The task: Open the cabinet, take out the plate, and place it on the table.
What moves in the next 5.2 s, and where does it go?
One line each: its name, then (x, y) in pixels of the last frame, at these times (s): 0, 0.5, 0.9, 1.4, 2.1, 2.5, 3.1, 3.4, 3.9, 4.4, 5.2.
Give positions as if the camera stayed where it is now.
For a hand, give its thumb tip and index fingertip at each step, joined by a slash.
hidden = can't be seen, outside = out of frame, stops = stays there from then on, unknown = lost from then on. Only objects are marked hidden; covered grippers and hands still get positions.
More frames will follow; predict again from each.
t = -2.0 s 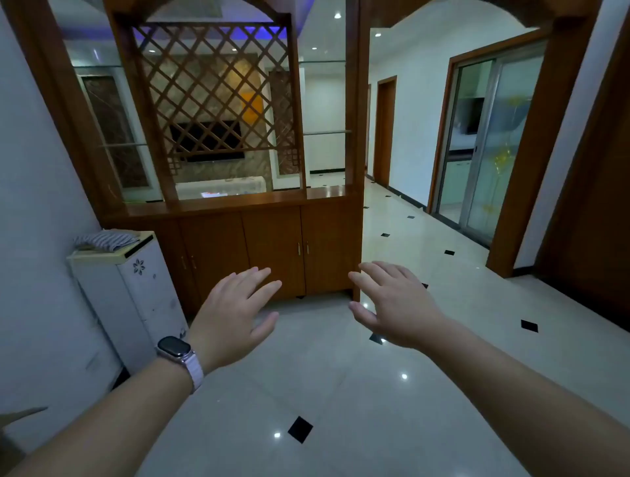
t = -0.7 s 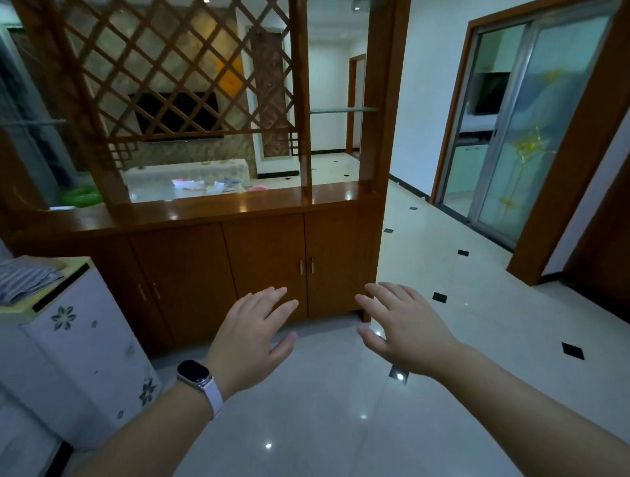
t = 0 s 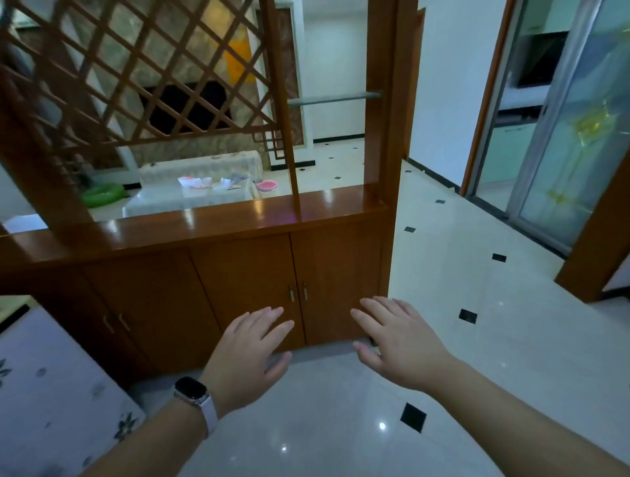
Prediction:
wooden cabinet door, left-hinged: (248, 283) (248, 283) (248, 283) (248, 283) (248, 283) (256, 290) (245, 293) (246, 297) (233, 317) (225, 331) (208, 329)
wooden cabinet door, right-hinged: (337, 278) (337, 278) (337, 278) (337, 278) (337, 278) (347, 273) (347, 271) (349, 275) (365, 287) (376, 298) (401, 301)
left hand: (289, 356)/(290, 330) (283, 288)/(284, 275) (267, 265)/(269, 255) (276, 262)/(276, 257) (287, 284)/(286, 285) (294, 287)/(294, 286) (294, 298)/(294, 296) (291, 314)/(289, 313) (278, 339)/(271, 340) (269, 343)/(258, 346) (278, 344)/(268, 342)
right hand: (357, 342)/(358, 316) (322, 284)/(327, 273) (296, 259)/(302, 252) (299, 260)/(305, 260) (303, 283)/(307, 283) (303, 289)/(304, 292) (307, 296)/(306, 298) (312, 307)/(314, 308) (329, 327)/(334, 325) (345, 334)/(353, 333) (382, 345)/(392, 358)

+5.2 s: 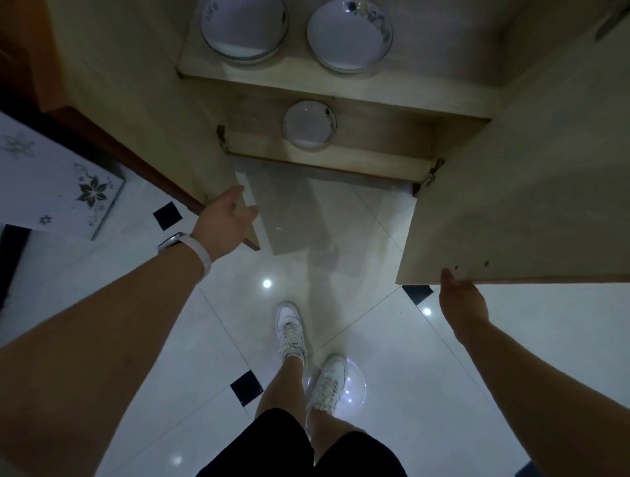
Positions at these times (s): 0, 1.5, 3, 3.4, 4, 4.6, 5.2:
wooden cabinet door, left-hinged: (153, 113) (81, 80) stops
wooden cabinet door, right-hinged: (532, 192) (355, 125) stops
white dark-rimmed plate with 'Life' print: (244, 24) (244, 24) (254, 34) (257, 39) (251, 30) (247, 28) (258, 53)
left hand: (257, 207)/(243, 190) (159, 147)/(157, 111) (212, 44)/(209, 45) (224, 42)/(214, 30) (224, 42)/(213, 28) (199, 38)/(184, 13) (195, 55)/(184, 13)
right hand: (448, 270)/(450, 286) (258, 145)/(271, 120) (262, 35)/(280, 30) (271, 32)/(283, 37) (270, 20)/(271, 13) (263, 28)/outside (283, 47)/(288, 11)

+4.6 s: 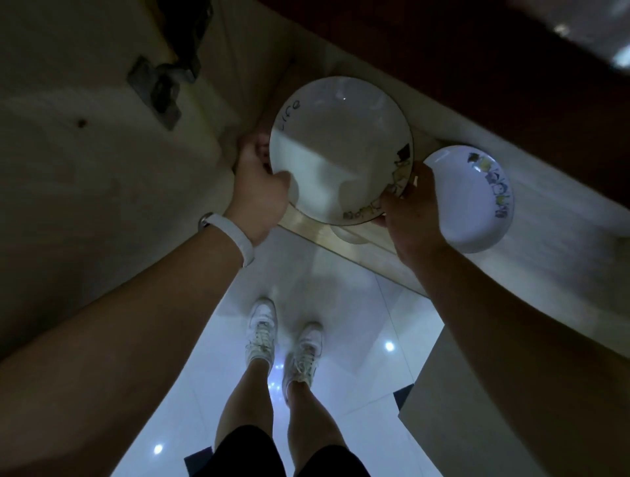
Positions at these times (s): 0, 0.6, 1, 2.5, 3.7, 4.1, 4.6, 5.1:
white dark-rimmed plate with 'Life' print: (342, 150) (389, 275) outside hidden hidden hidden hidden hidden
left hand: (283, 176)/(275, 142) (286, 276)/(290, 219) (324, 343)/(360, 270) unknown
right hand: (375, 200)/(397, 160) (418, 315)/(441, 267) (492, 472)/(550, 422) unknown

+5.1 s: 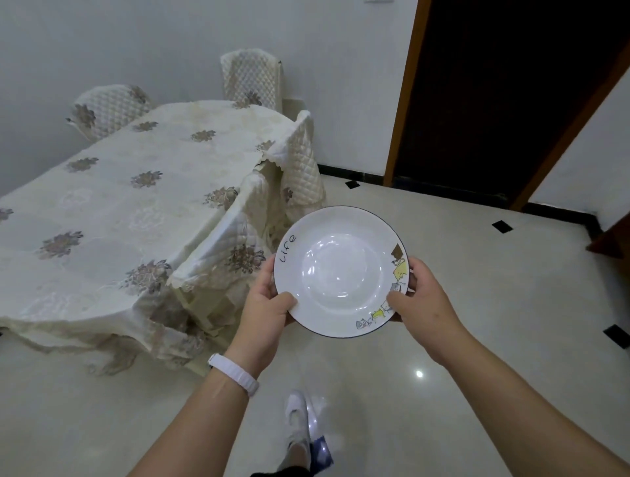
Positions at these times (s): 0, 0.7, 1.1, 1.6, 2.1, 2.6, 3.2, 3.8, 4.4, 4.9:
white dark-rimmed plate with 'Life' print: (342, 271) (327, 153) (380, 121) (387, 93) (347, 80) (325, 71) (309, 67) (294, 65) (254, 76) (234, 93)
left hand: (292, 304)/(291, 253) (292, 174)/(294, 139) (351, 134)/(354, 102) (364, 106)/(364, 78) (329, 91)/(324, 70) (310, 82)/(303, 65) (303, 71)/(292, 62) (290, 69)/(278, 61) (251, 82)/(239, 75) (236, 94)/(222, 90)
right hand: (392, 297)/(387, 260) (360, 166)/(360, 139) (409, 133)/(409, 113) (414, 102)/(413, 80) (369, 82)/(364, 67) (345, 72)/(339, 57) (328, 64)/(320, 55) (312, 61)/(302, 55) (268, 71)/(261, 66) (246, 85)/(238, 85)

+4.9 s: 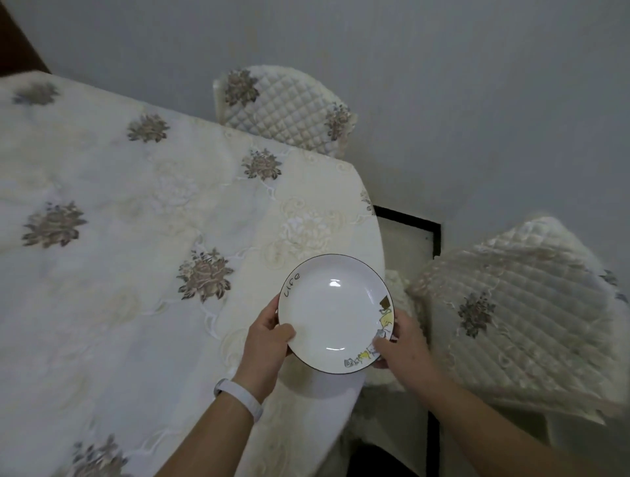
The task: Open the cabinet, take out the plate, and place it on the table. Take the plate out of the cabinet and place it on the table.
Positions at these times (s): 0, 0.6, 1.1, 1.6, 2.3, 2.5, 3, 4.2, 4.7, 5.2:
white dark-rimmed plate with 'Life' print: (336, 314) (322, 282) (320, 283) (314, 280) (314, 280) (314, 280) hidden hidden hidden hidden
left hand: (292, 335)/(294, 292) (295, 312)/(296, 276) (293, 309)/(286, 288) (245, 317)/(219, 303) outside outside unknown
right hand: (377, 344)/(374, 316) (360, 290)/(353, 264) (359, 282)/(353, 268) (327, 253)/(312, 236) outside outside unknown

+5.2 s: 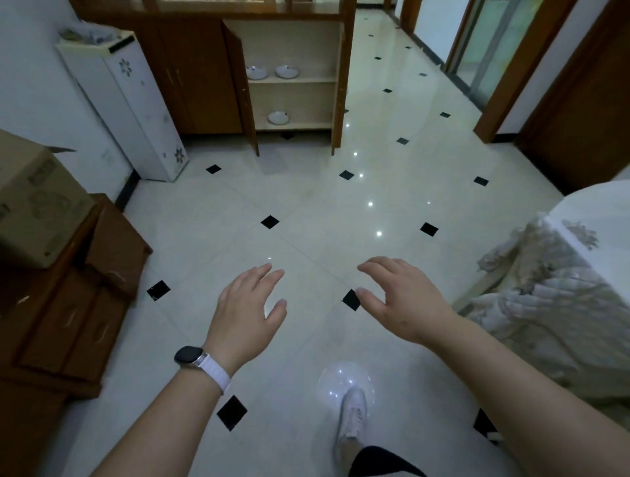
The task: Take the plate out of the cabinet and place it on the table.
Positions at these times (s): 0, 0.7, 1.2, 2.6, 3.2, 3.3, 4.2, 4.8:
left hand: (281, 301)/(279, 275) (311, 163)/(308, 149) (307, 131)/(304, 121) (279, 62)/(277, 55) (298, 47)/(296, 39) (296, 46)/(293, 41) (269, 28)/(268, 26) (277, 24)/(276, 23)
right hand: (360, 289)/(362, 271) (373, 161)/(370, 159) (357, 129)/(356, 130) (308, 55)/(311, 61) (325, 45)/(326, 44) (323, 45)/(324, 45) (291, 23)/(294, 26) (293, 19)/(295, 26)

